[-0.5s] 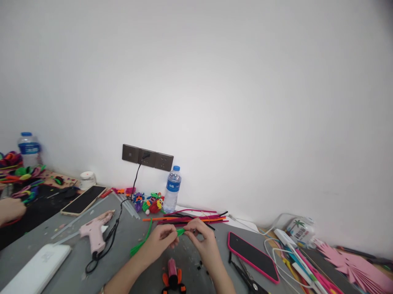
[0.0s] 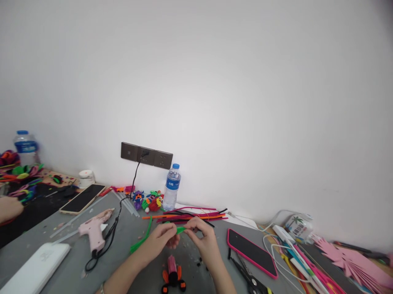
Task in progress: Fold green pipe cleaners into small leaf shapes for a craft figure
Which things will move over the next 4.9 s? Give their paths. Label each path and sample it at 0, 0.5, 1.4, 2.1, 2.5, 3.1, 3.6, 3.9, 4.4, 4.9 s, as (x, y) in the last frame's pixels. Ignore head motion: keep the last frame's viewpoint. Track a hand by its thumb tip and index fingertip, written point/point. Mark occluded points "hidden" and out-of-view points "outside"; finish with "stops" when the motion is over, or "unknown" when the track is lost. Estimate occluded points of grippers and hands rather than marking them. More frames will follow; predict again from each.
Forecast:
green pipe cleaner: (181, 229) (181, 230) (179, 228) (176, 225) (178, 229) (179, 229) (183, 231) (203, 224) (203, 227) (182, 232)
left hand: (180, 227)/(177, 241) (182, 232)/(185, 251) (178, 223)/(179, 226) (177, 228)/(173, 233) (180, 232)/(176, 236) (181, 235)/(177, 239) (180, 231)/(180, 234) (176, 228)/(176, 229) (178, 238)/(180, 240) (181, 240)/(179, 236)
right hand: (185, 228)/(185, 230) (186, 226)/(185, 230) (186, 226)/(185, 230) (188, 223)/(185, 224) (181, 232)/(179, 231) (182, 230)/(181, 229) (188, 225)/(189, 229) (205, 217)/(206, 217) (204, 220)/(203, 219) (182, 228)/(187, 228)

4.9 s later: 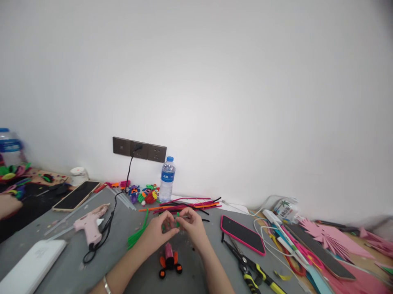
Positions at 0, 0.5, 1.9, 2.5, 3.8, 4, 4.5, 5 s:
green pipe cleaner: (177, 221) (173, 215) (175, 212) (170, 217) (164, 216) (165, 214) (166, 221) (172, 218)
left hand: (176, 228)/(174, 225) (171, 220)/(172, 220) (170, 213)/(169, 223) (173, 214)/(168, 224) (160, 202)/(156, 210) (159, 202)/(155, 211) (169, 210)/(162, 216) (172, 220)/(170, 220)
right hand: (177, 217)/(182, 217) (173, 217)/(174, 216) (184, 212)/(180, 210) (176, 217)/(172, 211) (175, 222)/(173, 227) (176, 220)/(175, 225) (169, 229)/(169, 230) (176, 217)/(175, 221)

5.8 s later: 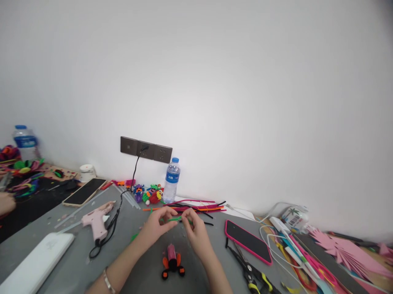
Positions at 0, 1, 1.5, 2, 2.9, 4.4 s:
left hand: (178, 223)/(177, 219) (178, 215)/(172, 224) (174, 210)/(170, 216) (178, 217)/(173, 222) (181, 226)/(177, 227) (173, 211)/(170, 215)
right hand: (182, 217)/(183, 222) (179, 220)/(177, 222) (184, 214)/(182, 216) (190, 210)/(189, 217) (190, 211)/(189, 216) (176, 220)/(175, 219)

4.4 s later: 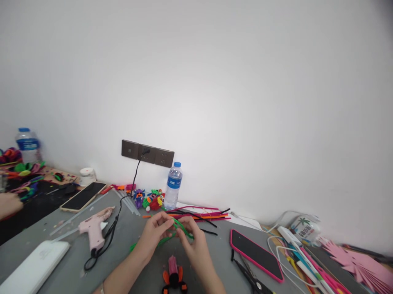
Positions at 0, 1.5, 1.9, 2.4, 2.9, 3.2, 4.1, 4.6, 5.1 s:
green pipe cleaner: (179, 225) (179, 234) (180, 231) (190, 240) (182, 234) (182, 231) (192, 228) (197, 225) (201, 226)
left hand: (175, 219)/(171, 224) (179, 235)/(178, 230) (179, 231)/(177, 236) (181, 246)/(178, 244) (181, 240)/(177, 242) (182, 239)/(179, 240) (181, 240)/(168, 246) (166, 215)/(163, 223) (166, 240)/(159, 227)
right hand: (178, 230)/(177, 228) (183, 228)/(187, 240) (182, 230)/(183, 235) (182, 240)/(183, 247) (183, 228)/(185, 235) (187, 223)/(185, 225) (204, 216)/(202, 220) (207, 216)/(207, 217) (214, 216)/(214, 218)

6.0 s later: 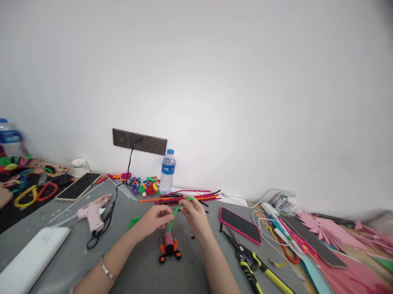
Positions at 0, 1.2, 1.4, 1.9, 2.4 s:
left hand: (177, 215)/(172, 222) (165, 198)/(165, 205) (168, 203)/(169, 203) (170, 209)/(170, 211) (175, 211)/(175, 214)
right hand: (183, 201)/(183, 198) (168, 210)/(171, 212) (174, 207)/(177, 210) (179, 207)/(182, 209) (179, 207)/(179, 211)

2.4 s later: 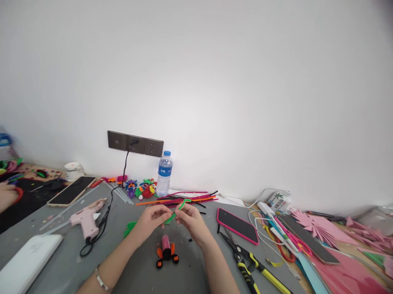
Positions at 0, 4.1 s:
left hand: (172, 214)/(172, 217) (182, 196)/(181, 201)
right hand: (176, 210)/(176, 213) (176, 187)/(173, 191)

